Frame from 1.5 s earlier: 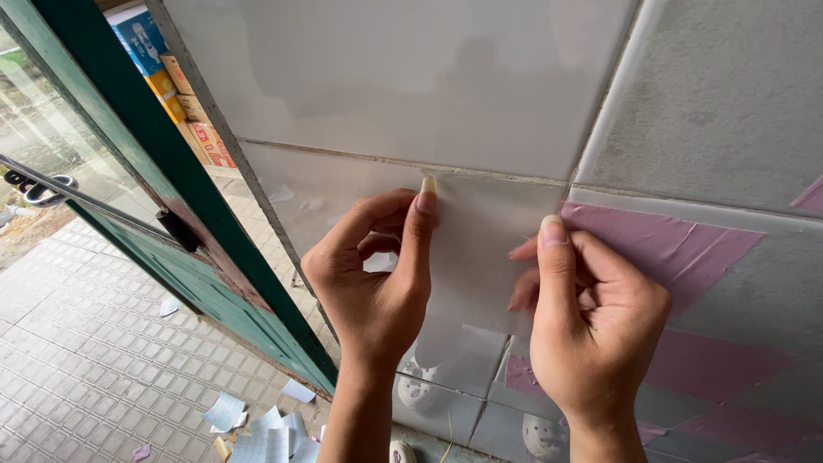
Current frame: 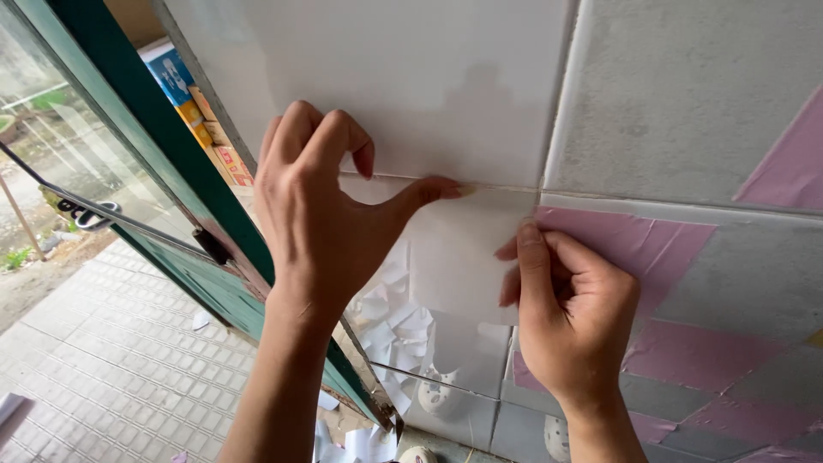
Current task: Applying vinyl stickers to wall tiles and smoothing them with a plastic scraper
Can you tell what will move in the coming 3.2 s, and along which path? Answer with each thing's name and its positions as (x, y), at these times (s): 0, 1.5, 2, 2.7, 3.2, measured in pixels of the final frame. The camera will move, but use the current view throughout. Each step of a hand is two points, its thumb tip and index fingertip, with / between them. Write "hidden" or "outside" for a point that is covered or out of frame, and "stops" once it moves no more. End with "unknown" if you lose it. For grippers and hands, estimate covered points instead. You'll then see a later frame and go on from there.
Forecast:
translucent gray vinyl sticker: (472, 255) (493, 259) (513, 278) (490, 276) hidden
left hand: (461, 177)/(355, 178) (557, 207)/(419, 172) (583, 221)/(438, 193) (568, 278)/(488, 220) outside
right hand: (530, 228)/(502, 269) (652, 279)/(618, 372) (812, 344)/(726, 435) outside unknown

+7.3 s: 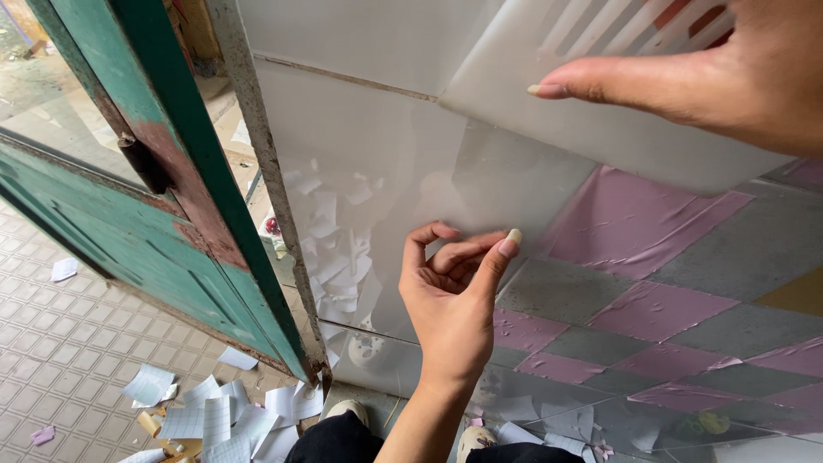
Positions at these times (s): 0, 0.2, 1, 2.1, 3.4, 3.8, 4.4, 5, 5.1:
translucent gray vinyl sticker: (517, 174) (517, 175) (512, 180) (501, 184) stops
white slotted plastic scraper: hidden hidden (553, 152) (565, 139) (649, 181) (653, 218) (657, 260) (628, 241) (641, 242)
left hand: (510, 241)/(458, 238) (511, 242)/(459, 238) (508, 240)/(446, 244) (425, 266)/(407, 285) (469, 277)/(444, 247) (587, 281)/(559, 205) (497, 289)/(508, 236) (469, 275)/(459, 234) (468, 275)/(461, 231)

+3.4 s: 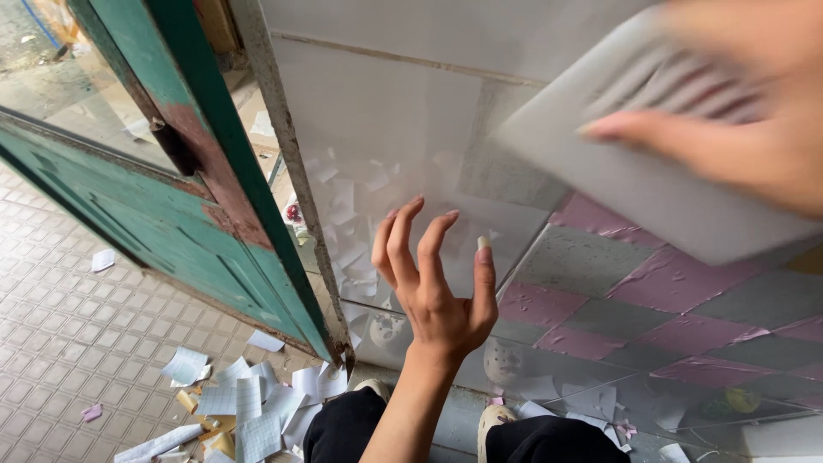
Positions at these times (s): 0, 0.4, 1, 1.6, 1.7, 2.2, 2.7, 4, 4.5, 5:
white slotted plastic scraper: (662, 139) (668, 178) (674, 225) (643, 206) (657, 207) (626, 224) (593, 184) (720, 266) (687, 239) (694, 217)
left hand: (481, 245)/(457, 216) (601, 248)/(572, 172) (512, 262)/(521, 207) (483, 248)/(472, 206) (483, 248)/(474, 203) (479, 249)/(463, 201) (477, 252)/(461, 204) (550, 254)/(566, 204) (551, 255)/(567, 213) (558, 263)/(561, 219)

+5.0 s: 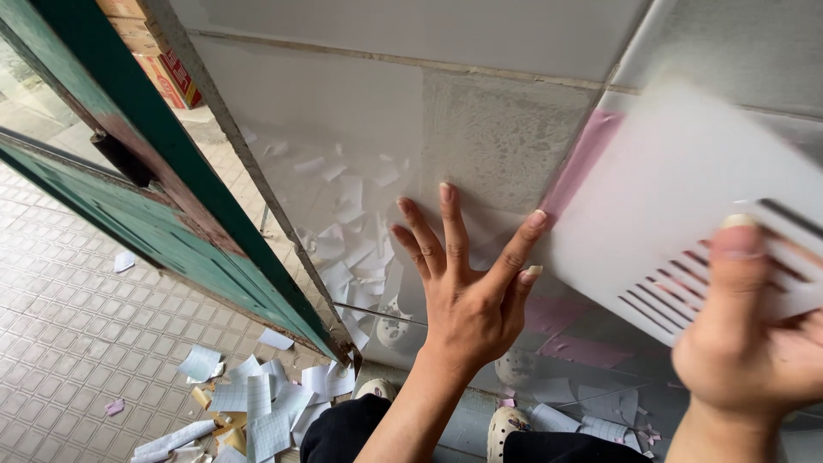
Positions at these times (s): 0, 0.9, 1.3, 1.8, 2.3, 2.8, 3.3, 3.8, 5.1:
white slotted plastic scraper: (688, 212) (678, 170) (680, 202) (710, 231) (741, 260) (648, 220) (628, 214) (600, 221) (401, 322)
left hand: (532, 266)/(534, 216) (490, 297)/(480, 235) (497, 278)/(466, 225) (522, 289)/(517, 243) (533, 290)/(521, 247) (525, 283)/(464, 230) (521, 278)/(462, 222) (517, 280)/(463, 224) (538, 343)/(505, 258)
right hand: (745, 228)/(760, 204) (745, 193)/(740, 173) (739, 209)/(741, 192) unknown

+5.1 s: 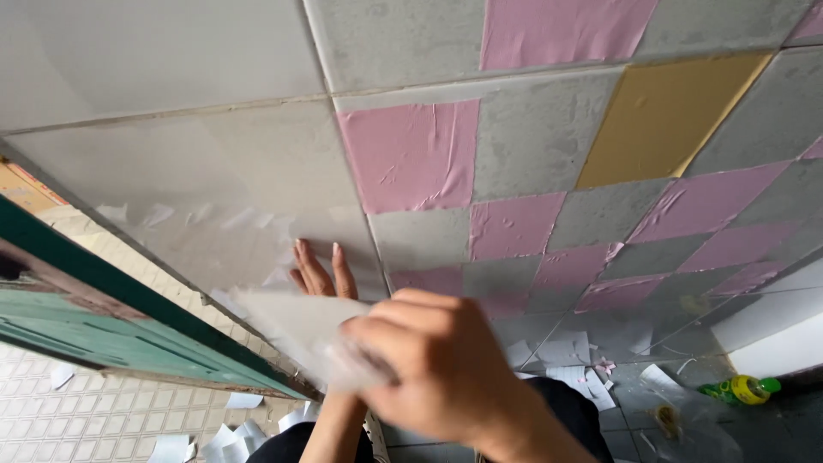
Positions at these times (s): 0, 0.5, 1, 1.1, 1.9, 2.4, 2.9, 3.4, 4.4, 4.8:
white slotted plastic scraper: (309, 334) outside outside outside outside hidden hidden hidden hidden hidden
white sticker square with grid-lined backing: hidden outside outside outside outside outside outside outside (587, 406) (355, 380)
left hand: (381, 308)/(333, 248) (489, 268)/(445, 210) (523, 312)/(470, 253) (561, 349)/(542, 312) outside outside/(577, 453) (561, 443)/(544, 428) (566, 439)/(549, 430) outside/(550, 446) (296, 384)/(302, 405)

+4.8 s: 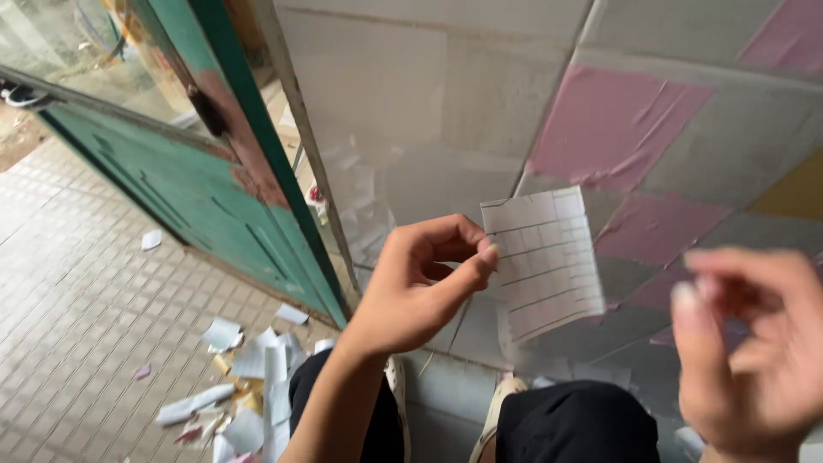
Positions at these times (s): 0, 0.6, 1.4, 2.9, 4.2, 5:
white sticker square with grid-lined backing: (544, 262) (447, 121) (547, 184) (537, 210) (535, 174) (528, 173)
left hand: (500, 249)/(490, 269) (431, 192)/(465, 205) (452, 187)/(471, 196) (510, 214)/(522, 195) (552, 223)/(528, 196) (549, 217)/(527, 198)
right hand: (665, 300)/(677, 258) (534, 211)/(532, 244) (550, 211)/(579, 225) (551, 216)/(560, 217) (532, 202)/(523, 224) (530, 204)/(516, 228)

